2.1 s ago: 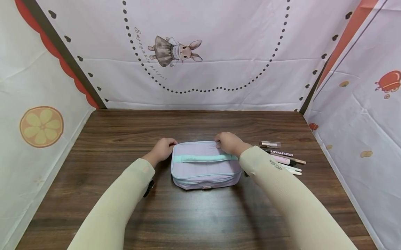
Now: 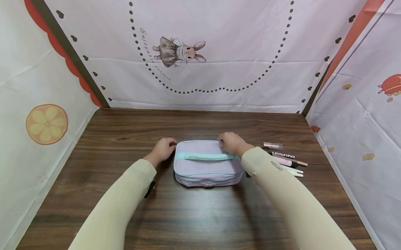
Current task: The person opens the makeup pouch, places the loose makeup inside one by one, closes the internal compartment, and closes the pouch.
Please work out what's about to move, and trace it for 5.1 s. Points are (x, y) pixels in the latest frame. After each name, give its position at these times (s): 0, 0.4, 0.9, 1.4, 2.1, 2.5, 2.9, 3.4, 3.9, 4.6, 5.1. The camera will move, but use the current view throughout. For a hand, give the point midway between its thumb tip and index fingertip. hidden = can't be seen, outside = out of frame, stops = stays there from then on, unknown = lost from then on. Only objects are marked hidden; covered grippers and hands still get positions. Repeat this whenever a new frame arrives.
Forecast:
left hand: (173, 146) (175, 144) (174, 143) (174, 146) (175, 146) (176, 146) (176, 146) (174, 149) (171, 154) (168, 159) (169, 155)

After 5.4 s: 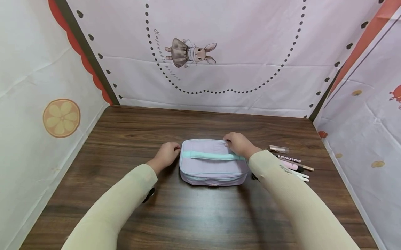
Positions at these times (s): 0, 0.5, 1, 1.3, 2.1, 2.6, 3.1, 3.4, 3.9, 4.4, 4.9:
left hand: (178, 151) (180, 147) (181, 146) (182, 145) (182, 151) (181, 152) (179, 152) (179, 152) (179, 155) (178, 159) (178, 164)

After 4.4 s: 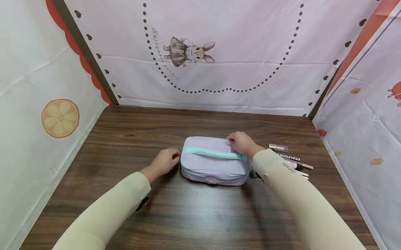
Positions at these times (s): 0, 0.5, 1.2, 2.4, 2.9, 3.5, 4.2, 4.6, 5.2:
left hand: (177, 158) (177, 164) (178, 171) (185, 175) (192, 178) (203, 180) (216, 183) (218, 181) (204, 179)

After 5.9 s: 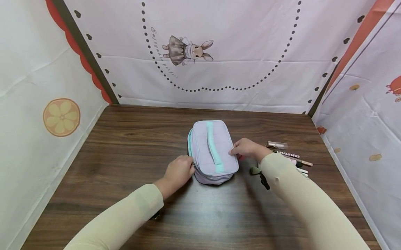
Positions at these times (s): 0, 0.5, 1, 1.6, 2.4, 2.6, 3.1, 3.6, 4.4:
lilac makeup pouch with mint handle: (212, 151) (211, 151) (210, 149) (210, 145) (211, 139) (210, 138) (210, 135) (209, 137) (208, 139)
left hand: (188, 168) (185, 161) (185, 160) (187, 167) (192, 167) (194, 168) (196, 165) (199, 169) (193, 170)
right hand: (229, 155) (227, 158) (225, 156) (223, 152) (222, 147) stops

